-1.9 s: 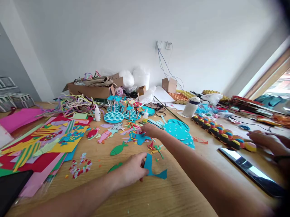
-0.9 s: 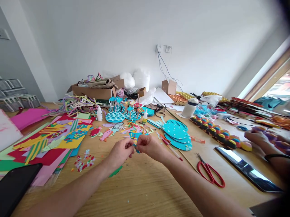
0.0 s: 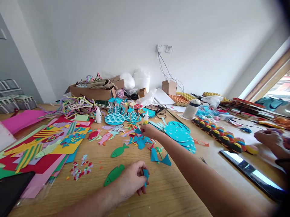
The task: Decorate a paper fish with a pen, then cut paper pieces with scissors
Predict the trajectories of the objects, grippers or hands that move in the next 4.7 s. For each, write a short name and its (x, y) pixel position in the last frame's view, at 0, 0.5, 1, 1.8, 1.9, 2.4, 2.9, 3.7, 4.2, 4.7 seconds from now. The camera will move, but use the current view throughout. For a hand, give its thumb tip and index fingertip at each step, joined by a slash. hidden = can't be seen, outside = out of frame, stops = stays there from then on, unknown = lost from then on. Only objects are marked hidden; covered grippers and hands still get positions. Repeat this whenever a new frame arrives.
small blue paper strip: (146, 175) (148, 164) (156, 171) (161, 172) stops
left hand: (143, 182)/(148, 175) (150, 164)/(152, 163) (161, 164)/(160, 165) (164, 164)/(162, 162) (162, 164)/(160, 162) (129, 145)/(131, 145) (131, 141)/(130, 137) (132, 140)/(131, 136) (134, 137)/(133, 133) (138, 135)/(137, 133)
right hand: (140, 133)/(139, 131) (150, 141)/(150, 139) (134, 135)/(134, 133) (146, 141)/(145, 138) (147, 142)/(146, 140) (136, 137)/(135, 134) unknown

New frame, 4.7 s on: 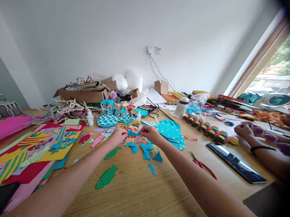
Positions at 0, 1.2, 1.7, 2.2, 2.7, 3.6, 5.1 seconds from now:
small blue paper strip: (152, 169) (152, 169) (152, 167) (139, 163) (138, 175) (141, 162) (147, 179)
lilac paper scrap: (140, 128) hidden (146, 150) stops
left hand: (130, 135)/(130, 133) (134, 138)/(134, 136) (126, 153)/(128, 152) (143, 166)/(141, 166) (136, 179)/(137, 182) (134, 164)/(139, 165) (141, 178)/(145, 178)
right hand: (138, 134)/(138, 132) (153, 149)/(150, 150) (155, 167)/(151, 166) (141, 160)/(141, 162) (143, 178)/(142, 180) (151, 168)/(149, 173) (127, 125)/(128, 122)

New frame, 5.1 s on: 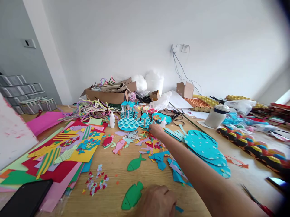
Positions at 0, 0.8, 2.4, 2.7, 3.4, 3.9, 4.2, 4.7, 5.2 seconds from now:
red-handled scissors: (257, 202) (257, 202) (266, 202) outside outside outside outside outside outside
small blue paper strip: (179, 209) (177, 206) (175, 196) (182, 200) (194, 204) (197, 205) (198, 207) (198, 212) (196, 216)
left hand: (172, 207)/(175, 207) (168, 204)/(175, 205) (176, 198)/(175, 193) (184, 202)/(178, 200) (200, 216)/(184, 203) outside/(193, 212) outside/(194, 213) outside/(193, 216) outside/(189, 216)
right hand: (148, 131)/(149, 128) (152, 130)/(152, 127) outside/(275, 207) outside outside outside outside outside outside

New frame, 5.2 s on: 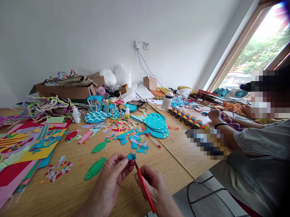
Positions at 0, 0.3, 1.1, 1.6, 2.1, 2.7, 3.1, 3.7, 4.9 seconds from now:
red-handled scissors: (142, 181) (142, 181) (142, 183) (143, 184) (143, 185) stops
small blue paper strip: (131, 157) (130, 158) (127, 157) (130, 160) (130, 160) (129, 160) (129, 160) (131, 162) (132, 162)
left hand: (131, 159)/(127, 158) (129, 158)/(126, 158) (133, 160)/(131, 162) (136, 163)/(136, 167) (136, 164)/(134, 169) (133, 166)/(131, 169) (133, 166)/(131, 170) (134, 167)/(132, 172) (132, 164)/(131, 168)
right hand: (136, 174)/(141, 183) (137, 175)/(141, 185) (134, 176)/(141, 187) (134, 174)/(141, 186) (135, 176)/(143, 187) (137, 182)/(143, 189) stops

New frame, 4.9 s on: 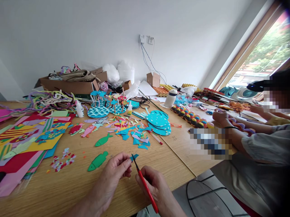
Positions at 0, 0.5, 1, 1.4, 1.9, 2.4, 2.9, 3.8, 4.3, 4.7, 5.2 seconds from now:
red-handled scissors: (143, 181) (143, 181) (144, 182) (144, 182) (144, 182) (144, 183) (144, 182) (147, 173) (155, 166) (148, 149) (133, 164)
small blue paper strip: (134, 157) (136, 159) (135, 160) (135, 160) (134, 158) (133, 157) (129, 166) stops
tiny blue paper dot: hidden hidden hidden hidden hidden hidden (125, 159) (111, 166) (111, 166) hidden hidden
left hand: (134, 159)/(133, 162) (136, 161)/(134, 166) (135, 160)/(133, 164) (135, 161)/(133, 164) (133, 159)/(132, 163) (132, 158)/(130, 163) (127, 157)/(125, 161) (109, 164)/(110, 168) (108, 156)/(112, 160) (121, 162)/(125, 167) (121, 165)/(126, 169)
right hand: (136, 175)/(143, 184) (136, 174)/(143, 184) (137, 176)/(144, 184) (137, 176)/(143, 184) (138, 177)/(144, 185) (138, 178)/(144, 186) (138, 176)/(143, 187) (144, 165)/(148, 175) (151, 161)/(155, 165) (148, 148)/(148, 148) (135, 165)/(135, 164)

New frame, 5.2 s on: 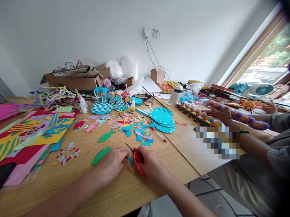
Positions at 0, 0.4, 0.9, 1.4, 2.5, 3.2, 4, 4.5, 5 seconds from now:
red-handled scissors: (136, 160) (146, 156) (144, 165) (142, 175) (158, 145) (151, 146) (147, 144) (149, 146) (156, 146)
small blue paper strip: (131, 160) (135, 153) (129, 153) (132, 154) (136, 155) (137, 150) (138, 152) (138, 152) hidden
left hand: (124, 161)/(129, 165) (128, 151)/(132, 155) (131, 150)/(130, 154) (133, 150)/(134, 154) (140, 152)/(135, 156) (139, 150)/(138, 147) (115, 154)/(117, 160) (129, 168)/(140, 169) (145, 148)/(147, 151)
right hand: (138, 161)/(138, 161) (137, 157)/(141, 157) (137, 158)/(140, 163) (134, 167)/(140, 174) (156, 145)/(157, 145) (147, 147)/(150, 147) (149, 144)/(147, 143) (151, 147)/(149, 145) (157, 146)/(156, 146)

